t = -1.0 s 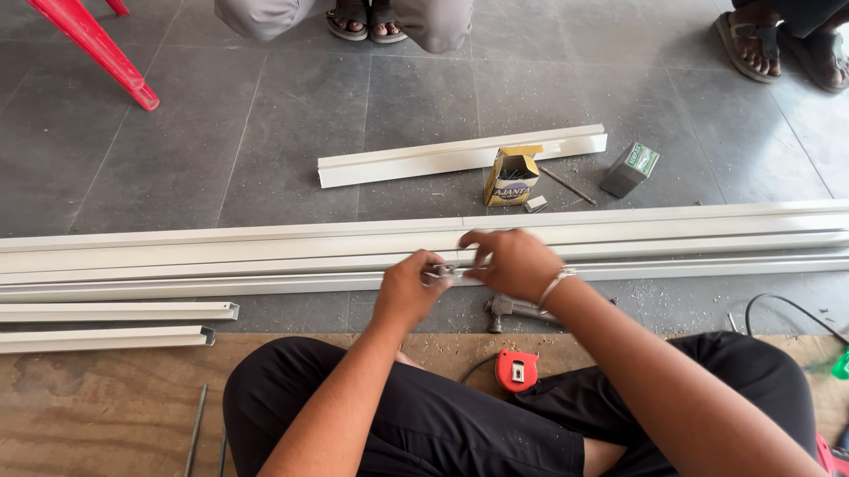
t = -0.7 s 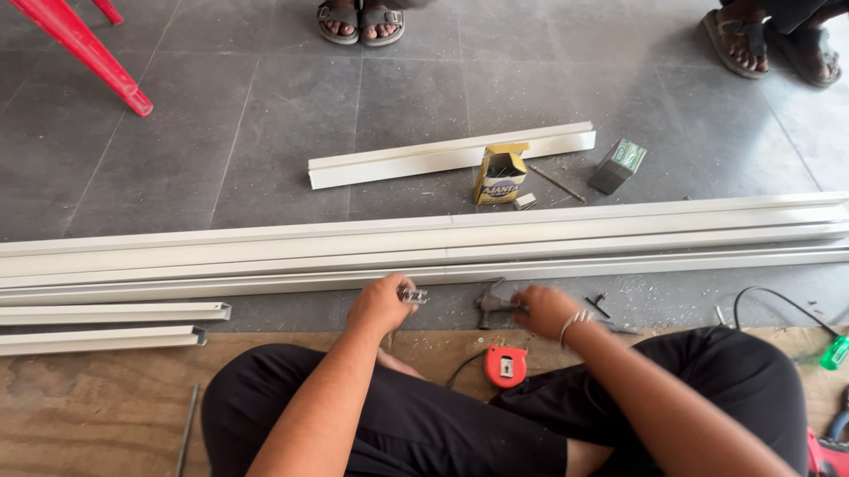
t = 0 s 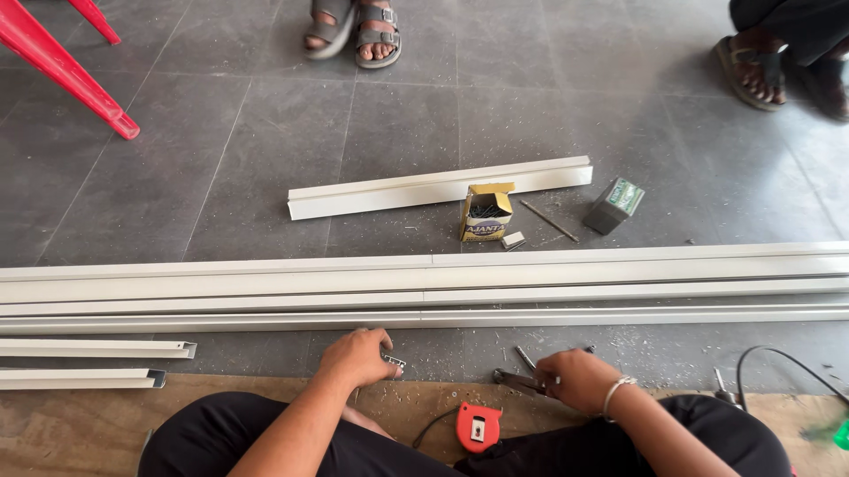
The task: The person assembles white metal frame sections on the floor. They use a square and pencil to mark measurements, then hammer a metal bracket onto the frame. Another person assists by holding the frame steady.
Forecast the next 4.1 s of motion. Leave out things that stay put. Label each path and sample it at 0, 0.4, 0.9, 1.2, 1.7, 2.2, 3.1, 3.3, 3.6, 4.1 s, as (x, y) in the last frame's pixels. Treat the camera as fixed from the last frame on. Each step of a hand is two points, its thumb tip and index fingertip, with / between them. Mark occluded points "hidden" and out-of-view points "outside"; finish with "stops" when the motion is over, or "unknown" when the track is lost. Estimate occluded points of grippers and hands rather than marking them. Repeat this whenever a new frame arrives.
left hand: (397, 373)/(387, 347) (387, 298)/(379, 284) (394, 301)/(385, 289) (395, 304)/(386, 282) (396, 303)/(394, 278) (397, 298)/(400, 277) (396, 285)/(390, 264) (395, 294)/(389, 266) (397, 323)/(396, 262) (389, 308)/(395, 265)
right hand: (550, 384)/(538, 381) (503, 300)/(503, 295) (493, 303)/(497, 281) (494, 305)/(498, 275) (495, 303)/(497, 277) (497, 299)/(497, 277) (507, 281)/(516, 263) (513, 289)/(514, 262) (505, 312)/(506, 290) (508, 301)/(521, 294)

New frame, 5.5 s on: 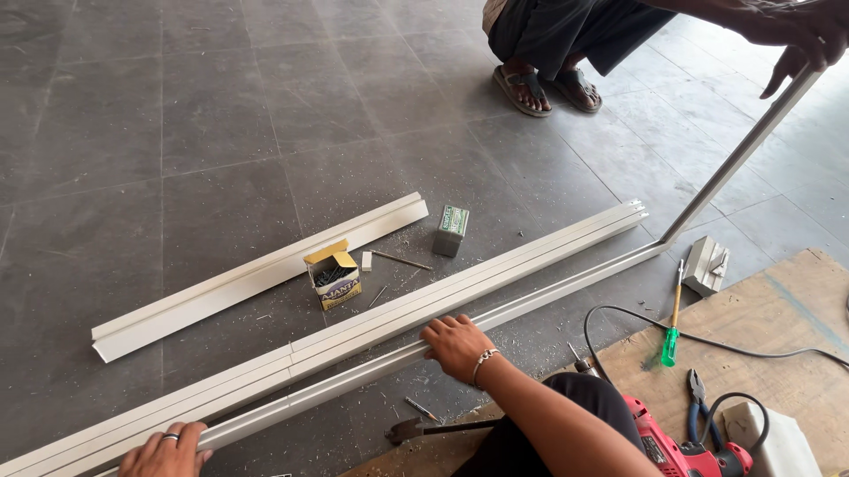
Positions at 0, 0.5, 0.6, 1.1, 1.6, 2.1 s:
partly assembled white metal frame: (288, 404) (276, 425) (285, 424) (296, 454) outside outside
left hand: (217, 453)/(205, 419) (182, 446)/(170, 408) (159, 442)/(144, 416) outside/(75, 453) outside outside
right hand: (422, 356)/(424, 338) (462, 361)/(451, 329) (473, 371)/(463, 325) (554, 335)/(515, 288) (578, 357)/(538, 314) (581, 403)/(544, 367)

